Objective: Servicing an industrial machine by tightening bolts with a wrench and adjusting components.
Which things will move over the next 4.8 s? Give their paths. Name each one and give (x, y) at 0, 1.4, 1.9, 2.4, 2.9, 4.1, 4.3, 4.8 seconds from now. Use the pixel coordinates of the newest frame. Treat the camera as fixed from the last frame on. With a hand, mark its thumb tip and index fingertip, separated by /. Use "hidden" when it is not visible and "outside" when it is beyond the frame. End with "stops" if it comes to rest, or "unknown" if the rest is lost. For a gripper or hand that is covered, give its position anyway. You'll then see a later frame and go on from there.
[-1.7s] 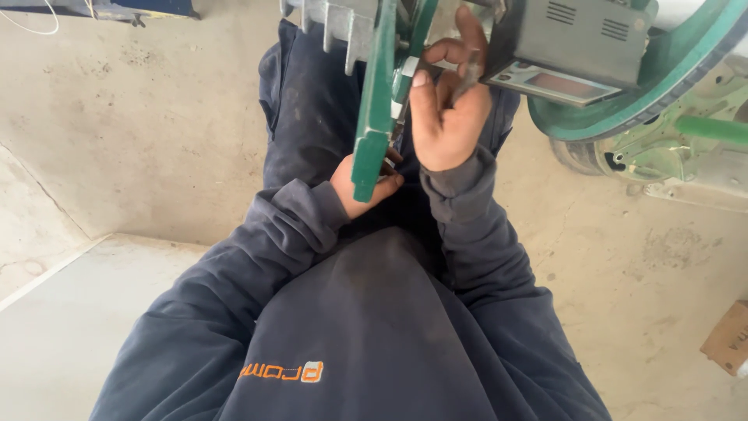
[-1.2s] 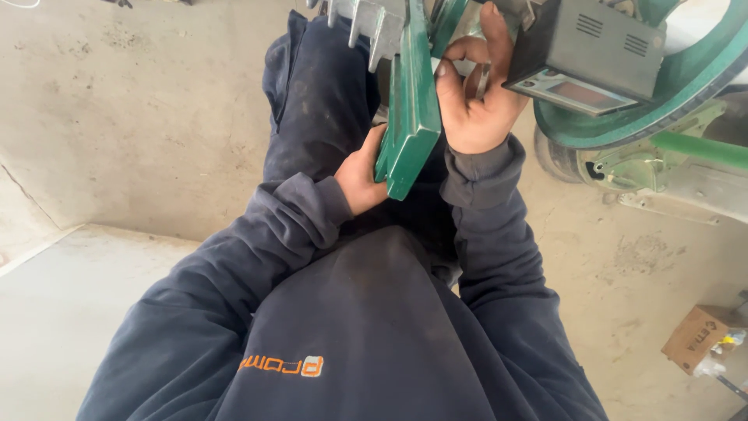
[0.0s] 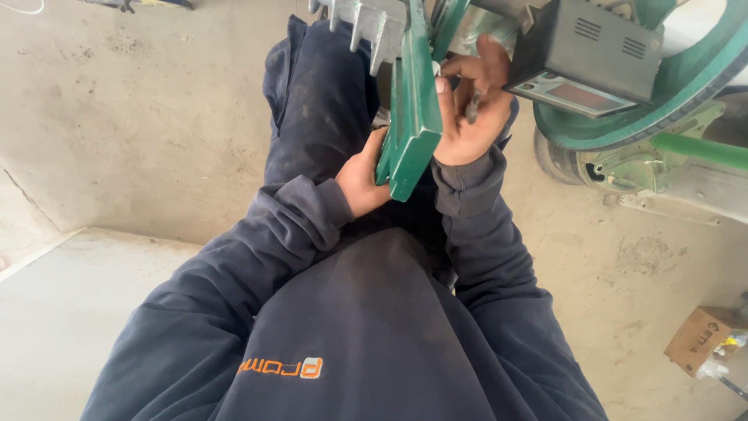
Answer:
small steel wrench: (473, 108) (494, 149) (503, 154) (513, 160) (463, 177) (421, 197) (423, 200) (425, 187)
green slotted winding frame with stepped metal formers: (414, 76) (430, 71) (435, 35) (411, 20) (399, 39) stops
white tape strip: (436, 68) outside stops
left hand: (401, 184)/(390, 125) (377, 160)/(360, 100) (368, 173)/(348, 123) (319, 164)/(345, 117) (410, 191)/(416, 180) (396, 182)/(397, 189) (385, 169)/(403, 178) (391, 168)/(397, 166)
right hand: (435, 79)/(480, 38) (520, 93)/(532, 88) (580, 70)/(575, 28) (512, 131)/(516, 121) (423, 189)/(429, 174) (395, 186)/(401, 172) (394, 184)/(400, 172) (392, 183)/(408, 177)

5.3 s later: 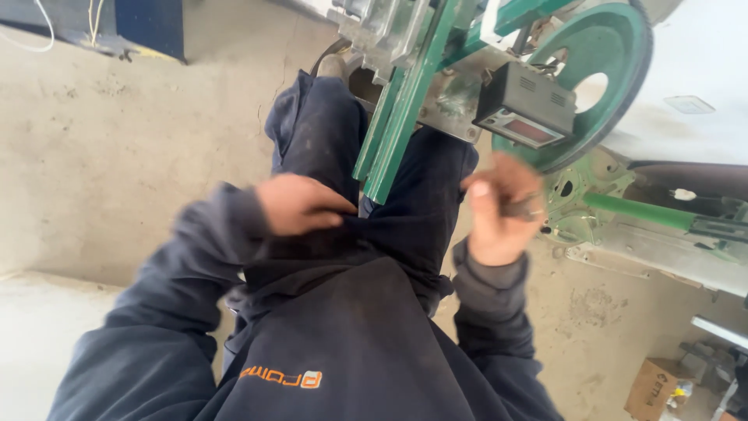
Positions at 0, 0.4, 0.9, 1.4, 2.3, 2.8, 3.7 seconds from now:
small steel wrench: (522, 210) (564, 84) (625, 97) (602, 78) (465, 143) (509, 202) hidden
green slotted winding frame with stepped metal formers: (418, 64) (445, 52) (478, 70) (480, 61) (378, 112) stops
white tape strip: (491, 23) (491, 23) (491, 23) (491, 23) (485, 63) (468, 65) (466, 79)
left hand: (340, 220)/(356, 210) (366, 59)/(380, 46) (382, 111)/(396, 98) (382, 127)/(395, 111) (453, 117)/(457, 82) (435, 121)/(435, 107) (420, 126)/(422, 113)
right hand: (477, 182)/(490, 161) (495, 80)/(584, 32) (563, 80)/(646, 33) (551, 80)/(639, 28) (454, 120)/(519, 93) (474, 152)/(488, 133) (492, 80)/(508, 69)

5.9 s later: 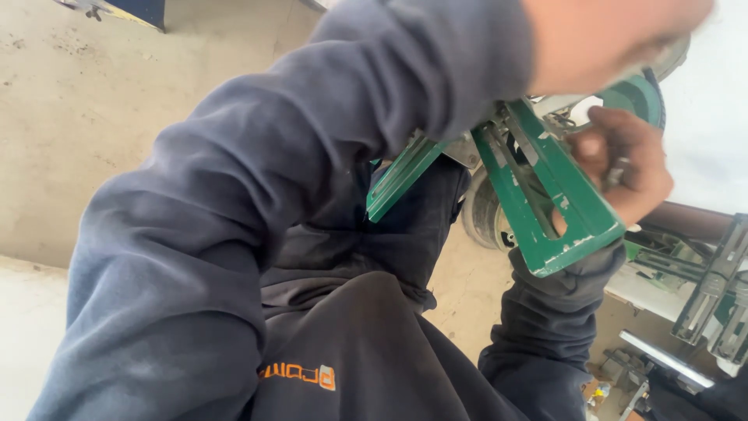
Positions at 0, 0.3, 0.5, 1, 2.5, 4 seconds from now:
small steel wrench: (616, 173) (682, 211) (696, 246) (697, 109) (588, 124) (581, 137)
white tape strip: hidden (616, 118) (616, 121) (584, 72) (502, 131) (500, 127)
left hand: (671, 28)/(681, 21) (679, 87)/(686, 73) (705, 52)/(700, 45) (542, 36)/(565, 18) (431, 165)/(442, 162) (455, 195)/(465, 184)
right hand: (572, 136)/(581, 118) (645, 153)/(648, 139) (683, 166)/(681, 160) (625, 112)/(637, 63) (556, 99)/(550, 79) (549, 115)/(536, 98)

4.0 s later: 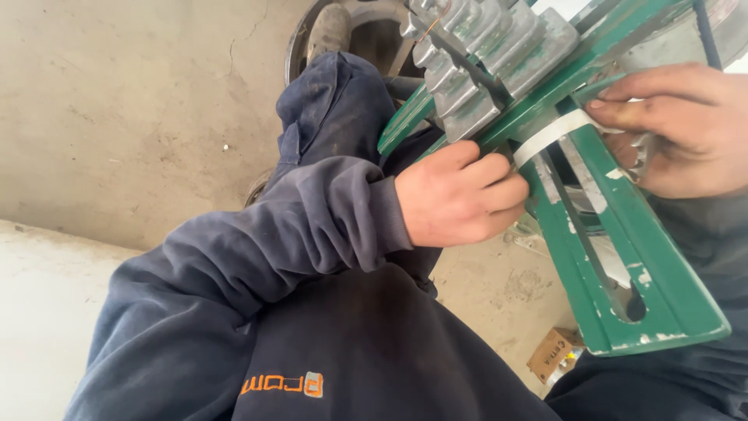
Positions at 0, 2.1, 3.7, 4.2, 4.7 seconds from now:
green slotted winding frame with stepped metal formers: (538, 108) (517, 76) (480, 64) (501, 50) (524, 35)
left hand: (492, 208)/(504, 197) (564, 85)/(608, 38) (495, 112)/(587, 44) (498, 113)/(586, 64) (492, 119)/(540, 28)

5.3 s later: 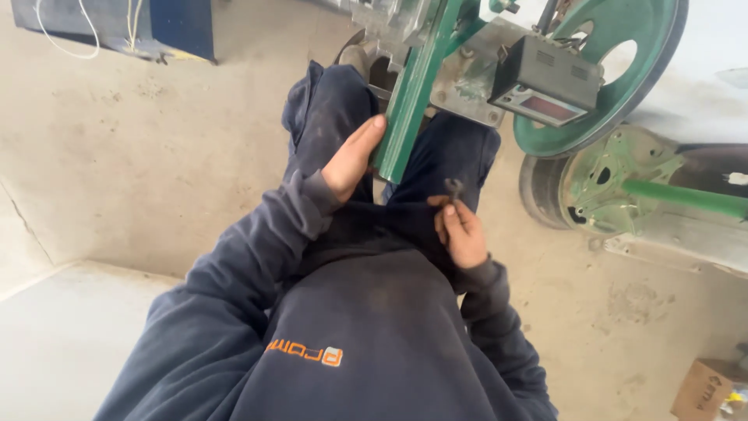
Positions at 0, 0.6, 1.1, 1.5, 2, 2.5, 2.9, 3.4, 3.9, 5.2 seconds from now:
small steel wrench: (453, 199) (428, 156) (416, 148) (417, 139) hidden hidden hidden hidden hidden (458, 68)
green slotted winding frame with stepped metal formers: (427, 58) (416, 82) (410, 86) (410, 84) (413, 86) (416, 90) (412, 87) (424, 89) (422, 94) (416, 82)
left hand: (378, 124)/(398, 123) (392, 115)/(396, 94) (392, 118)/(404, 111) (393, 117)/(405, 110) (395, 125)/(404, 113) (398, 133)/(412, 129) (391, 130)/(405, 133) (397, 137)/(411, 152) (396, 148)/(414, 166) (369, 75)/(365, 42)
right hand: (449, 212)/(439, 197) (437, 142)/(433, 120) (426, 128)/(418, 116) (429, 124)/(424, 112) (428, 118)/(423, 105) (427, 118)/(424, 104) (424, 117)/(423, 103) (435, 100)/(424, 92) (454, 96)/(418, 97) (416, 92)/(445, 75)

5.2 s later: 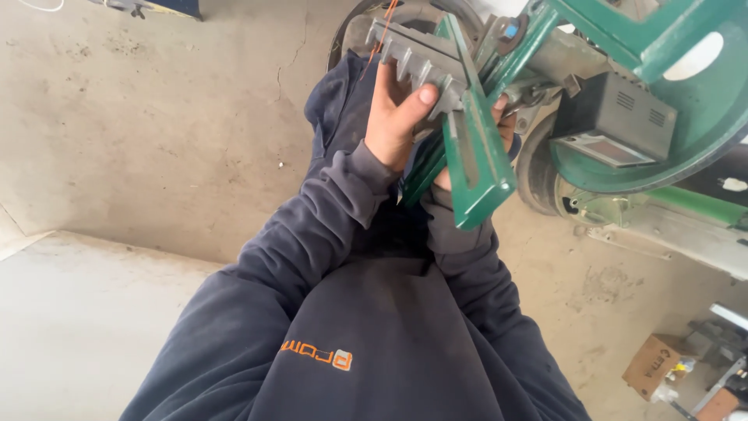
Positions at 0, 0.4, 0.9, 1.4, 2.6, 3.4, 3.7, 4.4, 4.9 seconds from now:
small steel wrench: (528, 97) (529, 117) (532, 128) (544, 135) hidden hidden hidden hidden (505, 142)
green slotted winding frame with stepped metal formers: (473, 103) (481, 102) (482, 102) (484, 102) (481, 105) (479, 111) (481, 107) (477, 114) (461, 116)
left hand: (426, 94)/(415, 43) (433, 95)/(415, 43) (438, 97)/(416, 39) (440, 99)/(419, 38) (438, 101)/(417, 39) (438, 108)/(420, 48) (438, 110)/(416, 49) (440, 112)/(425, 57) (428, 114)/(411, 61)
right hand: (475, 117)/(510, 101) (463, 113)/(503, 103) (464, 118)/(499, 112) (479, 152)/(507, 147) (480, 117)/(504, 106) (472, 121)/(494, 116) (474, 119)/(493, 113) (498, 120)/(495, 114) (494, 121)/(478, 127)

